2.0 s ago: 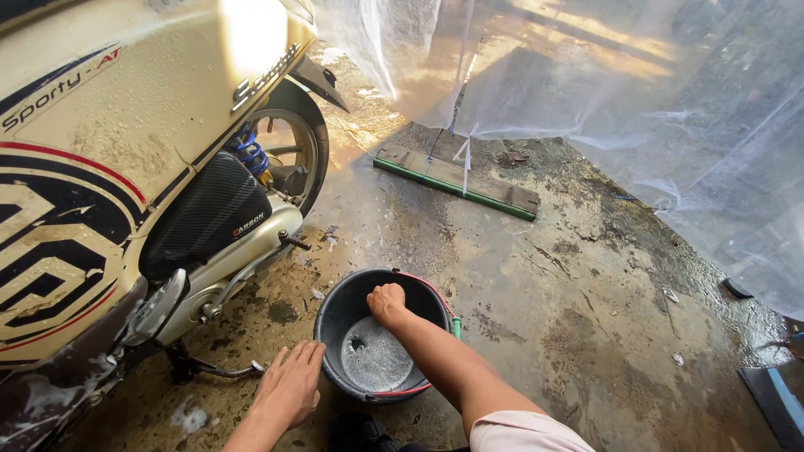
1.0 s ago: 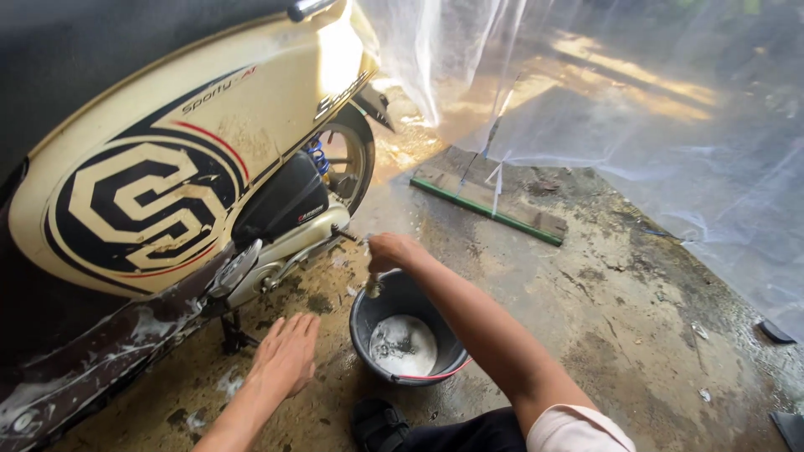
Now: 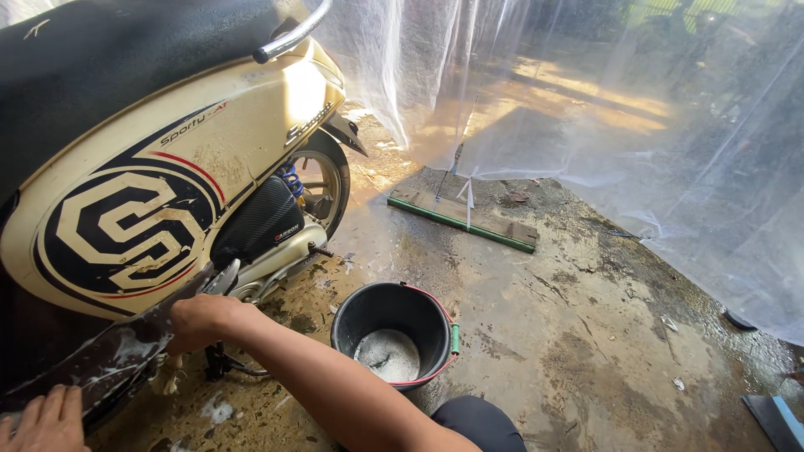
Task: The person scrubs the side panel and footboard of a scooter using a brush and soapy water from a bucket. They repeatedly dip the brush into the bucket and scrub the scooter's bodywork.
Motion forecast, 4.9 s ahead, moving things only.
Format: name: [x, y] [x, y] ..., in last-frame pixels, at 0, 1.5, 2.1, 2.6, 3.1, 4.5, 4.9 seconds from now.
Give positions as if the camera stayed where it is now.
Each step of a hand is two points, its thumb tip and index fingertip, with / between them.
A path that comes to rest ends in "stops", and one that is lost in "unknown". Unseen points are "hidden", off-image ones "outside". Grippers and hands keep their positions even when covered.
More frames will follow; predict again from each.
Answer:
wooden-handled paintbrush: [172, 364] [182, 368] [217, 367] [205, 382] [206, 380] [207, 377] [193, 384]
left hand: [77, 446]/[72, 389] outside/[61, 411] outside/[67, 404] outside/[92, 397] stops
right hand: [174, 360]/[181, 352] [211, 384]/[203, 368] [221, 414]/[228, 380] [216, 408]/[216, 386] [216, 401]/[217, 381] [213, 411]/[217, 375] [204, 410]/[205, 381]

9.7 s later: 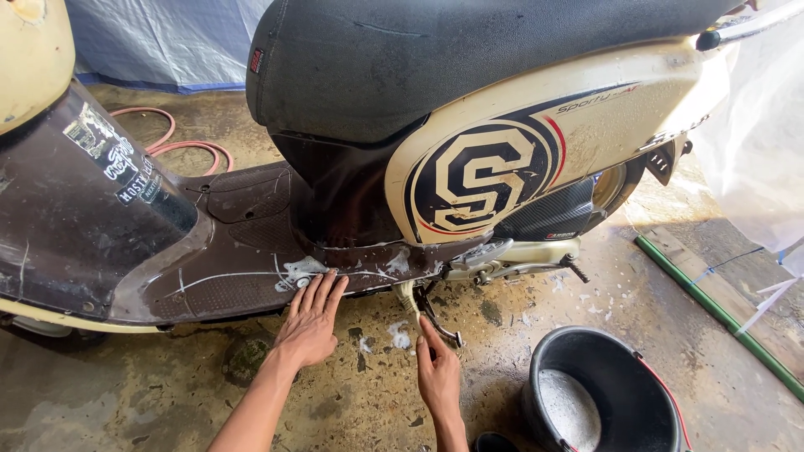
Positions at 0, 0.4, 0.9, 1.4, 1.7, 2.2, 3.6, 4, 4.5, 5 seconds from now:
wooden-handled paintbrush: [415, 313] [415, 314] [414, 313] [423, 310] [421, 310] [415, 315] [409, 316] [413, 316] [379, 321] [370, 322]
right hand: [419, 341]/[420, 320] [419, 343]/[422, 320] [421, 348]/[425, 323] [428, 340]/[431, 322] [425, 341]/[429, 319] [418, 343]/[425, 321] [412, 349]/[416, 327] [412, 350]/[421, 326] [383, 357]/[382, 333] [375, 354]/[375, 330]

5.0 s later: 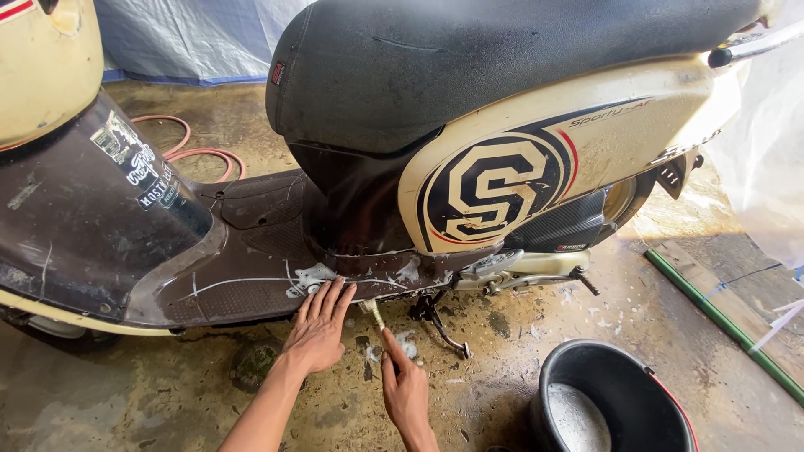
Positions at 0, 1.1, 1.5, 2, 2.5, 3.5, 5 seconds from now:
wooden-handled paintbrush: [381, 325] [402, 324] [407, 323] [419, 322] [413, 324] [423, 322] [412, 323]
right hand: [386, 358]/[385, 333] [401, 354]/[407, 330] [408, 356]/[411, 331] [419, 355]/[428, 333] [417, 358]/[421, 336] [419, 358]/[431, 336] [407, 359]/[416, 335]

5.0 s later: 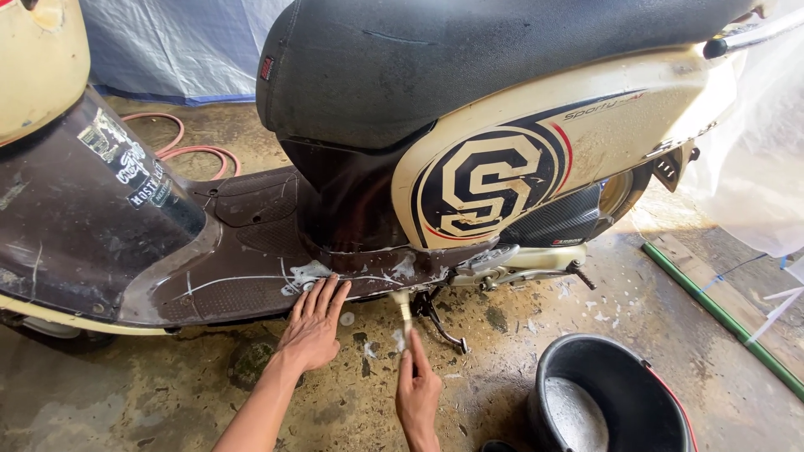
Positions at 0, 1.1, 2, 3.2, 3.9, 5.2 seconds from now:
wooden-handled paintbrush: [407, 321] [420, 321] [395, 325] [366, 327] [404, 321] [423, 317]
right hand: [403, 357]/[412, 333] [415, 352]/[424, 331] [398, 356]/[402, 333] [374, 365]/[368, 338] [404, 357]/[410, 335] [423, 353]/[431, 331]

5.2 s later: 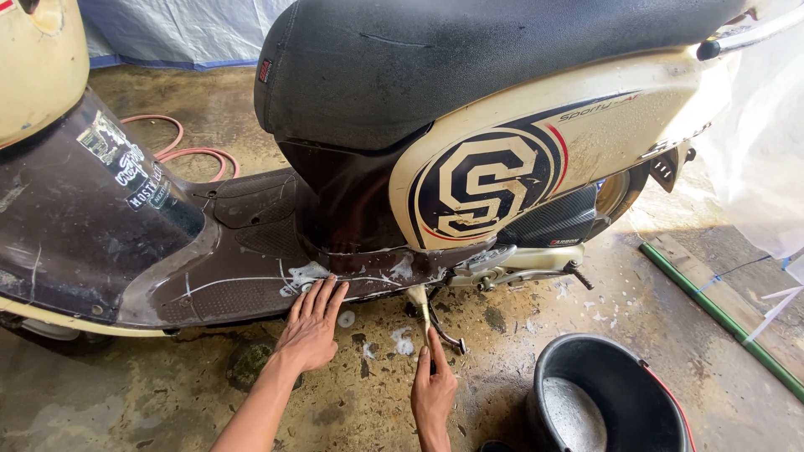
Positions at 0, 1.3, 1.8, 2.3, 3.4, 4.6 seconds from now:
wooden-handled paintbrush: [425, 316] [391, 324] [380, 325] [380, 322] [553, 323] hidden
left hand: [315, 341]/[341, 284] [316, 341]/[342, 283] [318, 340]/[343, 283] [319, 338]/[342, 279] [470, 348]/[469, 306] [527, 359]/[542, 338]
right hand: [424, 352]/[432, 330] [395, 356]/[398, 333] [387, 358]/[388, 333] [386, 349]/[388, 327] [565, 315]/[565, 325] [574, 384]/[570, 380]

